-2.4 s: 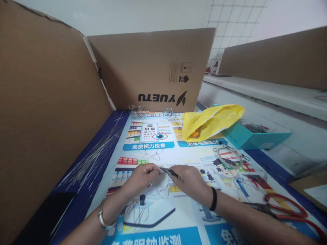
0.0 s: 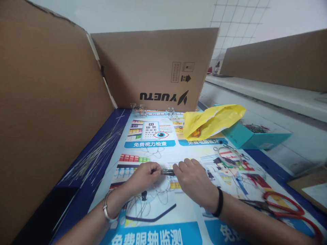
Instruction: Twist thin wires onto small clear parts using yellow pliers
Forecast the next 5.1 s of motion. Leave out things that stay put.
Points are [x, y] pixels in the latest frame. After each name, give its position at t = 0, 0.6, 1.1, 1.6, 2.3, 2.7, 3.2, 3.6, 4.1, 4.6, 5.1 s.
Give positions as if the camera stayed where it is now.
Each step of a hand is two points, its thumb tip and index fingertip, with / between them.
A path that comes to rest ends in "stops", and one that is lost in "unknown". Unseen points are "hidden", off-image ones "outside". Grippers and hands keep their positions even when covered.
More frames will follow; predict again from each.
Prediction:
right hand: [179, 170]/[178, 172] [178, 171]/[176, 173] [179, 171]/[176, 170] [178, 174]/[179, 177] [178, 169]/[175, 167] [180, 168]/[173, 162] [182, 167]/[181, 171] [181, 168]/[181, 172] stops

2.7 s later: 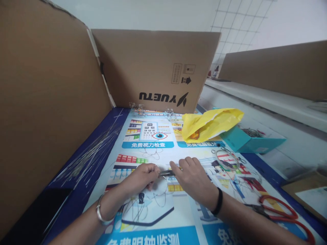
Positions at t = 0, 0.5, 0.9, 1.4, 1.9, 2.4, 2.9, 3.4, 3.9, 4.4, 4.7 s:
yellow-handled pliers: [170, 173] [170, 173] [170, 174] [171, 177] [172, 175] [172, 176] [171, 177] [171, 177] [172, 173] [176, 168] [175, 170]
right hand: [178, 170]/[172, 163] [180, 169]/[179, 173] [179, 170]/[179, 174] [179, 172]/[179, 176] [176, 176]/[179, 177] [180, 173]/[180, 176] [180, 172]/[180, 176] [179, 174]/[179, 178] [177, 175]/[178, 175] [179, 169]/[180, 169] [176, 171]/[180, 173]

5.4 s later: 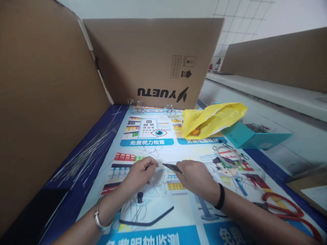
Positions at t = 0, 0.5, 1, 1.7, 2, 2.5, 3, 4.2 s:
left hand: [155, 167]/[157, 170] [156, 169]/[159, 166] [156, 170]/[156, 170] [157, 169]/[159, 172] [158, 170]/[160, 174] stops

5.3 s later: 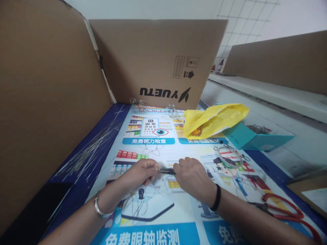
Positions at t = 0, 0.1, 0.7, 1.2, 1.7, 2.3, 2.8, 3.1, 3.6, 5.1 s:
left hand: [158, 172]/[157, 176] [159, 172]/[157, 176] [159, 177]/[157, 180] [159, 178]/[158, 182] [158, 177]/[156, 180] [157, 175]/[157, 178] [158, 171]/[157, 175] [159, 169]/[156, 175] [160, 170]/[158, 175] [163, 166]/[162, 175]

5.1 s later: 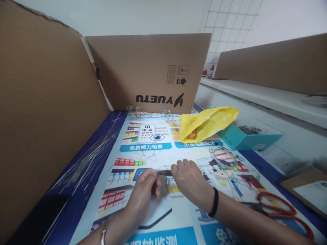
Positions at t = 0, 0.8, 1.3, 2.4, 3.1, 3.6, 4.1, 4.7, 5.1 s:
yellow-handled pliers: [169, 173] [170, 173] [170, 177] [168, 184] [167, 181] [174, 169] [167, 177] [162, 197] [162, 197]
thin wire loop with small clear part: [157, 178] [159, 177] [158, 183] [156, 188] [156, 186] [156, 177] [153, 181] stops
left hand: [159, 172]/[159, 180] [160, 170]/[158, 179] [162, 175]/[157, 186] [161, 181]/[153, 191] [160, 180]/[155, 190] [158, 174]/[158, 173] [151, 172]/[154, 174] [151, 171]/[150, 175] [152, 171]/[147, 173]
right hand: [180, 171]/[177, 175] [180, 171]/[180, 174] [178, 172]/[178, 177] [176, 178]/[177, 183] [176, 178]/[176, 181] [174, 172]/[176, 170] [165, 182]/[164, 172] [164, 201]/[163, 189] [163, 201]/[164, 191]

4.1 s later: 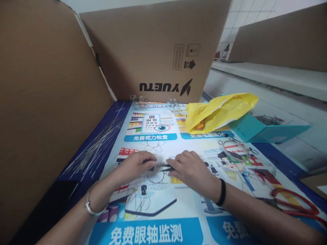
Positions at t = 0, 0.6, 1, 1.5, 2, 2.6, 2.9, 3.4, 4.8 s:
yellow-handled pliers: [172, 168] [167, 187] [167, 188] [173, 163] [179, 157] [179, 156] [184, 156] stops
thin wire loop with small clear part: [157, 171] [158, 174] [159, 172] [159, 171] [160, 168] [162, 171] [163, 170] [165, 169] [162, 170]
left hand: [155, 163]/[158, 164] [155, 161]/[155, 166] [157, 161]/[151, 164] [156, 159]/[155, 163] [157, 158]/[154, 165] [159, 174]/[158, 177] [160, 173]/[159, 177] [157, 167]/[166, 166] [156, 164]/[162, 161]
right hand: [169, 173]/[169, 163] [168, 191]/[167, 180] [167, 191]/[168, 181] [172, 167]/[172, 160] [177, 160]/[178, 157] [178, 158]/[177, 155] [170, 172]/[169, 167] [175, 168]/[173, 173] [172, 170]/[170, 170]

